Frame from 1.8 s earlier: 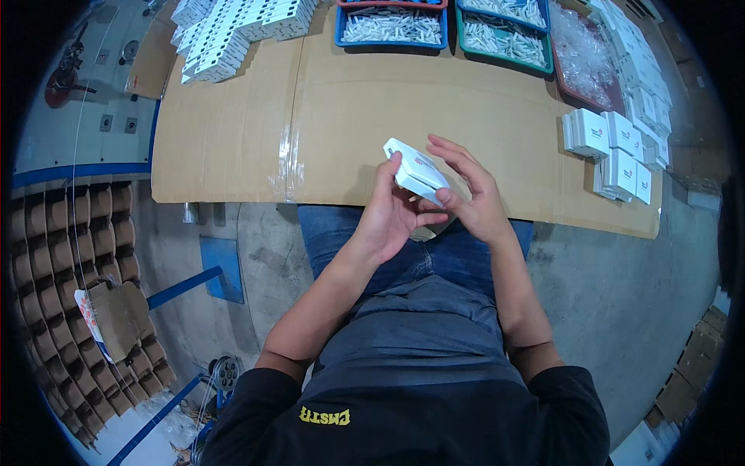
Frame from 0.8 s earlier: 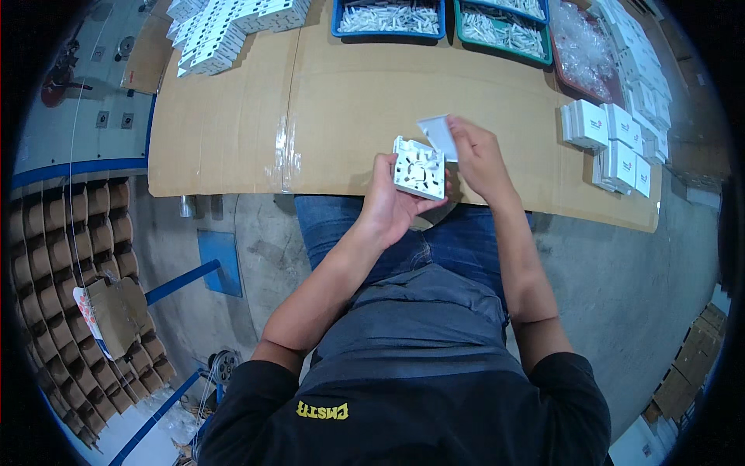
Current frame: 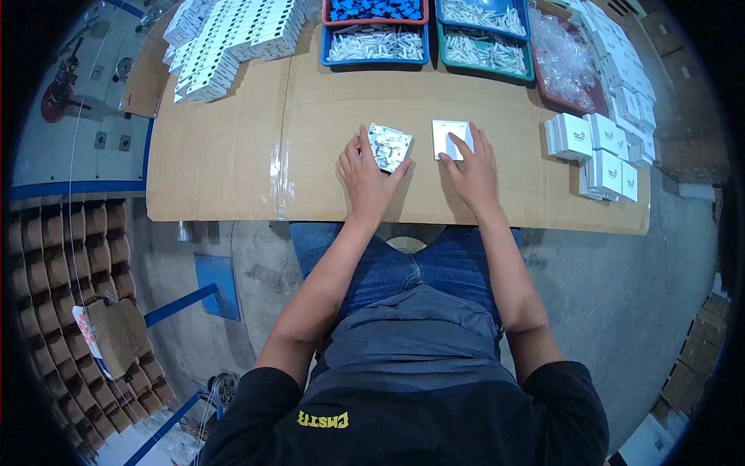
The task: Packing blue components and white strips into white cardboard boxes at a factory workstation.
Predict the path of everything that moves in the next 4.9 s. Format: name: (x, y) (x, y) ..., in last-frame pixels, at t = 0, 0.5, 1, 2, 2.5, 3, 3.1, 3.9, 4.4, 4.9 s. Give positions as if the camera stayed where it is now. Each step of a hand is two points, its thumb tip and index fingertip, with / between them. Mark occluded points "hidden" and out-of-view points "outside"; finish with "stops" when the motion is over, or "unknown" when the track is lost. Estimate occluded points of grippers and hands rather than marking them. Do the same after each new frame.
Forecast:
small clear plastic bag: hidden hidden hidden hidden (574, 33) (587, 30) (588, 30) (493, 120) (438, 128) (427, 136)
left hand: (407, 164)/(360, 129) (410, 167)/(360, 130) (407, 175)/(358, 133) (401, 187)/(358, 143) (402, 186)/(362, 139) (406, 174)/(362, 131) (405, 173)/(361, 132) (492, 108)/(492, 103) (417, 102)/(425, 100) (407, 117)/(414, 117)
right hand: (447, 157)/(456, 137) (449, 169)/(460, 147) (485, 146)/(491, 130) (570, 47)/(570, 50) (576, 46)/(576, 46) (589, 46)/(592, 37) (592, 46)/(595, 38) (503, 127)/(498, 116) (459, 142)/(454, 140) (452, 144)/(445, 142)

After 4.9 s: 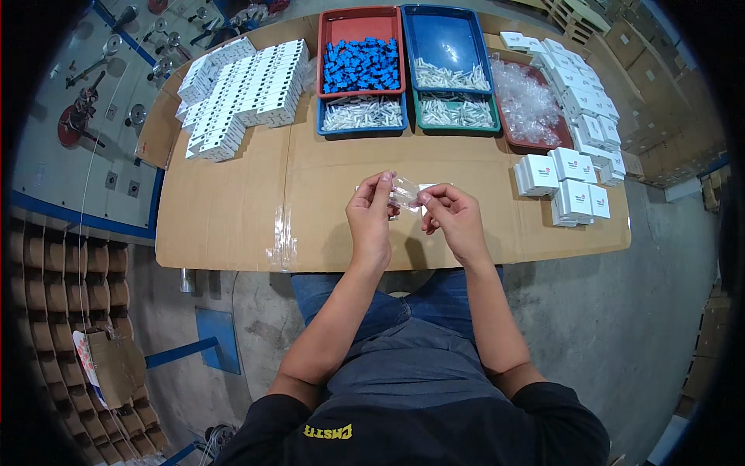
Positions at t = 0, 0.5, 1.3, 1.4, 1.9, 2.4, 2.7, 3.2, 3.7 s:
small clear plastic bag: (405, 192) (405, 195) (405, 197) (405, 198) (401, 209) (402, 213) (405, 201) (401, 209) (395, 209)
left hand: (387, 178)/(394, 177) (374, 185)/(380, 184) (379, 195)/(386, 198) (380, 196)/(386, 199) (391, 200)/(395, 200) (397, 204)/(397, 201) (410, 214)/(401, 203) (399, 208)/(405, 203) (390, 203)/(394, 201)
right hand: (425, 197)/(420, 196) (440, 193)/(436, 190) (450, 190)/(444, 186) (452, 191)/(447, 185) (404, 218)/(407, 204) (407, 213)/(404, 206) (418, 199)/(416, 193) (418, 207)/(417, 191) (410, 212)/(415, 206)

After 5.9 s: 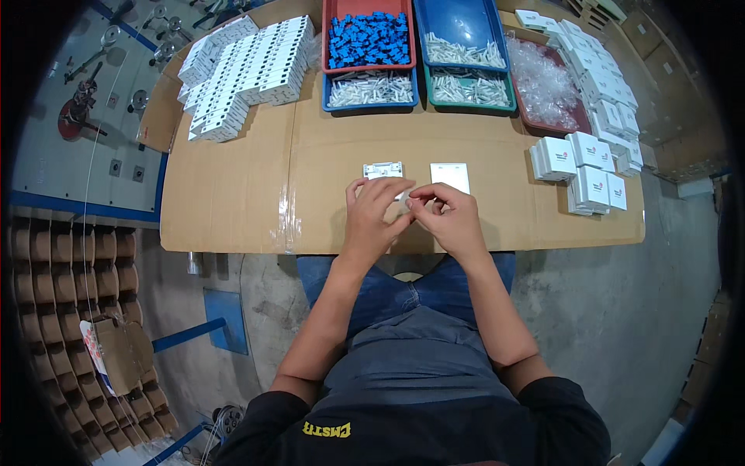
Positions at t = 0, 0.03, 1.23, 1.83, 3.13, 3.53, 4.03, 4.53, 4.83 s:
small clear plastic bag: (403, 202) (402, 202) (418, 206) (412, 205) (402, 224) (403, 222) (401, 221) (387, 199) (391, 191)
left hand: (411, 214)/(411, 178) (411, 214)/(409, 178) (427, 224)/(414, 187) (425, 221)/(410, 182) (415, 225)/(403, 207) (415, 223)/(403, 206) (414, 222)/(401, 205) (402, 199)/(387, 181) (407, 197)/(392, 173)
right hand: (412, 205)/(413, 197) (413, 204)/(413, 196) (425, 190)/(409, 189) (423, 212)/(403, 197) (469, 86)/(466, 81) (468, 89)/(467, 86) (467, 81)/(472, 77) (464, 122)/(463, 117) (431, 174)/(429, 166)

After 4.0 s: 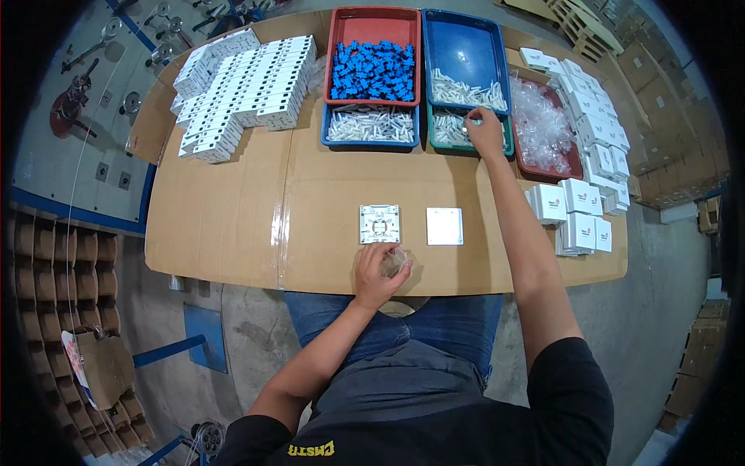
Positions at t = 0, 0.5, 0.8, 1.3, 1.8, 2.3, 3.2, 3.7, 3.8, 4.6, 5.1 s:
small clear plastic bag: (395, 262) (383, 242) (390, 238) (401, 246) (384, 240) (378, 234) (354, 222) (355, 253) (355, 255) (349, 225) (378, 236)
small metal screw: hidden hidden (424, 223) (409, 239) (392, 252) (383, 252) (360, 238) (360, 267) (359, 269) (351, 240) hidden
white plastic wall plug: hidden hidden hidden hidden hidden hidden hidden hidden (381, 116) (361, 145) (381, 222)
left hand: (407, 263)/(396, 247) (398, 243)/(384, 224) (405, 244)/(392, 220) (416, 257)/(407, 229) (364, 227)/(396, 216) (344, 219)/(384, 204) (321, 211)/(358, 195) (332, 240)/(365, 232) (334, 243)/(365, 235) (323, 213)/(362, 204) (360, 220)/(395, 216)
right hand: (466, 119)/(472, 116) (464, 168)/(463, 162) (431, 224)/(430, 215) (418, 241)/(421, 235) (431, 229)/(428, 229) (402, 244)/(397, 245) (395, 209)/(391, 212) (384, 121)/(383, 118) (376, 118)/(373, 114) (367, 148)/(363, 143) (391, 211)/(392, 206)

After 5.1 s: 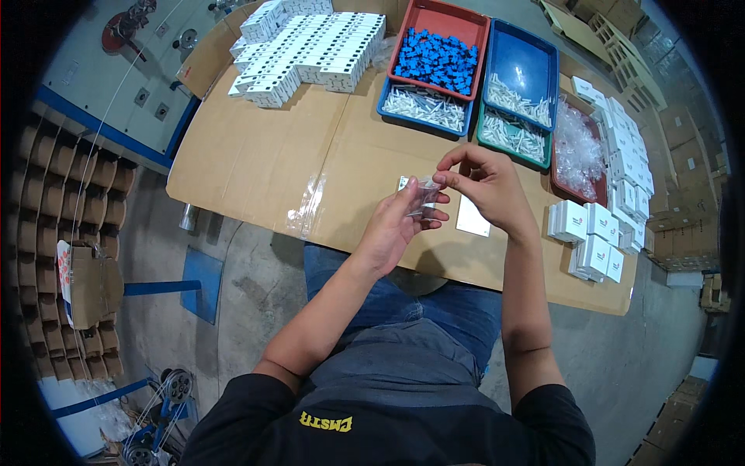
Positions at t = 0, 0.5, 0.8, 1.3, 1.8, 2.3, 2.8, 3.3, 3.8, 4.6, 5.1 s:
small clear plastic bag: (420, 199) (425, 208) (428, 211) (428, 214) (431, 220) (424, 228) (433, 225) (431, 218) (423, 248) (434, 211) (439, 208)
white plastic wall plug: (428, 184) (426, 190) (426, 200) (427, 216) (428, 231) (419, 237) (427, 235) (424, 230) (416, 257) (428, 223) (432, 219)
small metal screw: hidden hidden hidden hidden hidden hidden hidden hidden hidden (526, 108) (447, 192)
left hand: (409, 178)/(439, 185) (405, 184)/(440, 189) (408, 185)/(442, 193) (413, 186)/(444, 195) (415, 193)/(443, 203) (416, 195)/(443, 206) (419, 194)/(448, 205) (421, 196)/(448, 204) (415, 227)/(440, 237) (418, 189)/(450, 198) (429, 184)/(456, 192)
right hand: (440, 176)/(441, 173) (438, 181)/(434, 182) (438, 180)/(431, 185) (431, 182)/(422, 190) (428, 191)/(431, 216) (424, 203)/(432, 225) (436, 204)/(441, 214) (476, 176)/(468, 180) (532, 114)/(531, 111) (524, 111)/(526, 108) (461, 192)/(461, 187)

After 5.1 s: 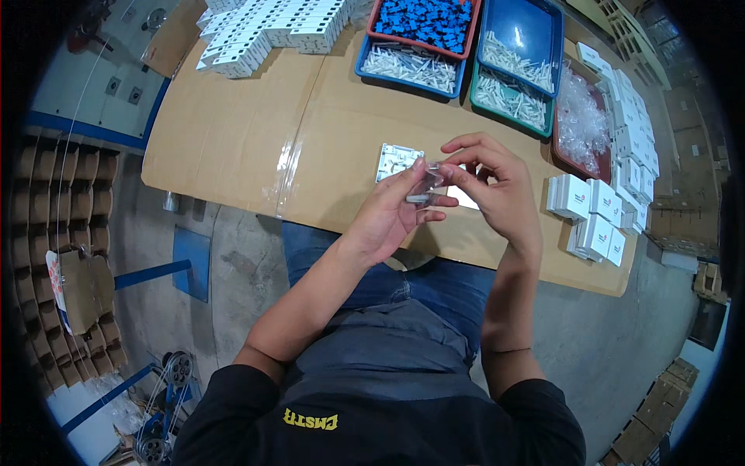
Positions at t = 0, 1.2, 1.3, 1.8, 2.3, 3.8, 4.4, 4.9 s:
small metal screw: (434, 169) (437, 186) (435, 184) hidden hidden hidden hidden hidden
white plastic wall plug: hidden hidden hidden hidden hidden (501, 132) (432, 173) hidden
left hand: (412, 159)/(445, 167) (421, 164)/(456, 178) (420, 164)/(454, 178) (411, 159)/(444, 174) (414, 156)/(445, 164) (405, 161)/(440, 167) (411, 163)/(442, 171) (407, 164)/(437, 175)
right hand: (450, 169)/(451, 163) (451, 196)/(444, 186) (449, 195)/(442, 187) (443, 179)/(434, 173) (456, 157)/(447, 155) (507, 139)/(506, 133) (440, 173)/(446, 167) (434, 186)/(436, 180)

